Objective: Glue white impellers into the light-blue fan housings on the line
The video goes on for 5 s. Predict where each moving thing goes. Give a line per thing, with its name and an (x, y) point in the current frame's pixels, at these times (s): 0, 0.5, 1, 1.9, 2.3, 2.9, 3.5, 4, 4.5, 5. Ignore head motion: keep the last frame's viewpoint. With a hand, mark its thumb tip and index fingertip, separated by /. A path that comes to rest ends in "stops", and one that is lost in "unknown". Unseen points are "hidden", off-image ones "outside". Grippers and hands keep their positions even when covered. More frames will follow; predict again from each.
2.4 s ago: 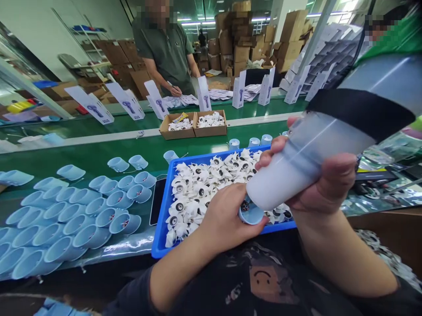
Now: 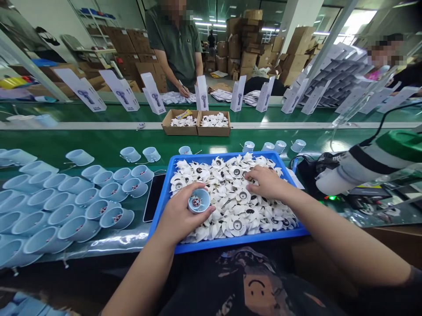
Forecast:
white glue dispenser bottle with green lid: (366, 163) (366, 163) (366, 163) (366, 163) (370, 176) (374, 188) (335, 125) (347, 151) (346, 168) (346, 168)
light-blue fan housing: (198, 201) (195, 194) (238, 200) (242, 129) (233, 145) stops
light-blue fan housing: (185, 151) (185, 151) (185, 151) (198, 150) (201, 150) (195, 182) (260, 216) (245, 214) (202, 195) (202, 196)
white impeller: (253, 180) (259, 181) (256, 191) (233, 135) hidden hidden hidden hidden hidden hidden
left hand: (212, 206)/(205, 187) (200, 204)/(194, 178) (242, 215)/(239, 182) (238, 140)/(237, 132) (212, 141)/(209, 138) (198, 191)/(197, 164) (275, 231)/(264, 208) (257, 229)/(253, 193) (217, 199)/(208, 182) (216, 200)/(208, 184)
right hand: (248, 185)/(245, 181) (269, 184)/(257, 175) (264, 193)/(256, 184) (328, 202)/(328, 196) unknown

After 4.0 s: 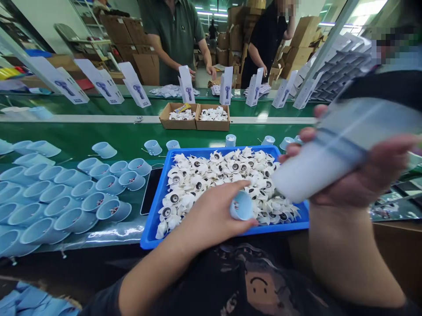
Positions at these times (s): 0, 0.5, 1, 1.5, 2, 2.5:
white glue dispenser bottle with green lid: (349, 140) (347, 161) stops
light-blue fan housing: (241, 206) (199, 189) (200, 190) (199, 190) (200, 189) (196, 185)
left hand: (253, 222)/(250, 187) (214, 193)/(205, 175) (212, 194)/(205, 178) (211, 193)/(203, 178) (214, 192)/(205, 177) (206, 191)/(198, 170)
right hand: (410, 126)/(326, 114) (289, 191)/(286, 186) (250, 181)/(246, 176) (247, 174)/(243, 175) (244, 178)/(240, 175) (253, 178)/(246, 174)

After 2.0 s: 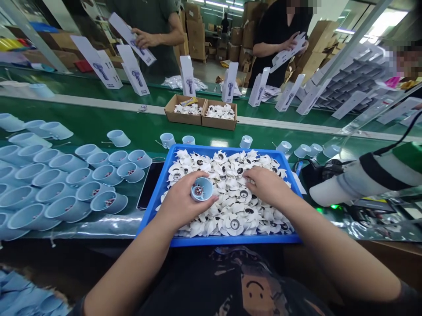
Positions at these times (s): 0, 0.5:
left hand: (216, 196)/(209, 178) (209, 194)/(202, 170)
right hand: (248, 182)/(243, 179) (260, 186)/(253, 180)

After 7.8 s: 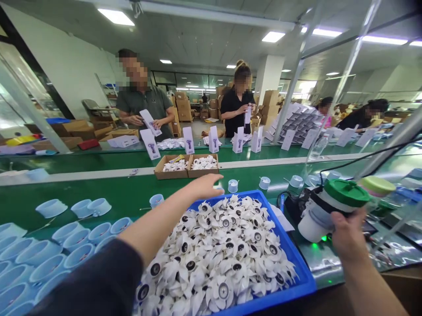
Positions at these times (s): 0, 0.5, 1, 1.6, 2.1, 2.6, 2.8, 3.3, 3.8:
white glue dispenser bottle with green lid: hidden (356, 244) (336, 215) (274, 198) (284, 201) (315, 210) stops
light-blue fan housing: (218, 185) (223, 181) (221, 270) (252, 279) (242, 276) (207, 260) (209, 264) (205, 257) (215, 255)
white impeller: hidden hidden hidden hidden hidden hidden (249, 231) (239, 225) (233, 239)
left hand: (224, 192)/(223, 176) (227, 184)/(224, 178) (219, 287)/(227, 242) (269, 301)/(257, 267) (256, 303)/(248, 249) (219, 268)/(214, 239) (221, 274)/(217, 244) (214, 269)/(210, 239) (221, 270)/(218, 234)

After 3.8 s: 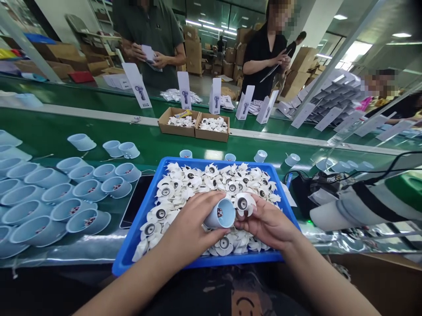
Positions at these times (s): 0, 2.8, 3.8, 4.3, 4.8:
white glue dispenser bottle with green lid: (366, 204) (416, 209) (361, 205) (374, 212) (353, 198)
light-blue fan housing: (222, 214) (231, 159) stops
light-blue fan housing: (186, 154) (216, 220) (253, 257) (234, 252) (172, 211)
left hand: (226, 228)/(228, 197) (219, 258)/(223, 196) (274, 287)/(262, 242) (246, 279)/(245, 223) (188, 217)/(181, 198)
right hand: (252, 208)/(241, 200) outside/(361, 177) outside/(315, 173) outside/(349, 177) (257, 224)/(253, 208)

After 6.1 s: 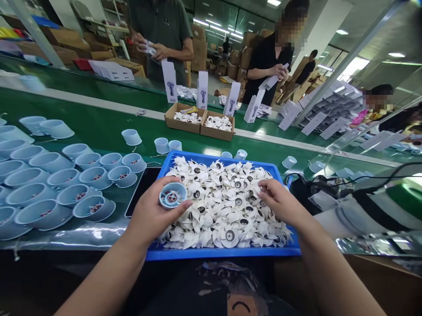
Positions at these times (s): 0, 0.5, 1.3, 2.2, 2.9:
white glue dispenser bottle with green lid: (373, 211) (373, 211) (373, 211) (373, 211) outside
light-blue fan housing: (173, 196) (229, 219) (251, 224) (243, 156) (238, 150)
light-blue fan housing: (227, 155) (227, 155) (227, 155) hidden (232, 214)
white impeller: (260, 190) (253, 209) (255, 217) hidden hidden
left hand: (190, 200)/(179, 182) (232, 235)/(235, 200) (248, 242)/(256, 209) (254, 152)/(252, 148) (223, 229)/(245, 198)
right hand: (259, 193)/(257, 188) (262, 212)/(250, 202) (259, 237)/(252, 233) (328, 249)/(321, 233) (377, 214)/(350, 196)

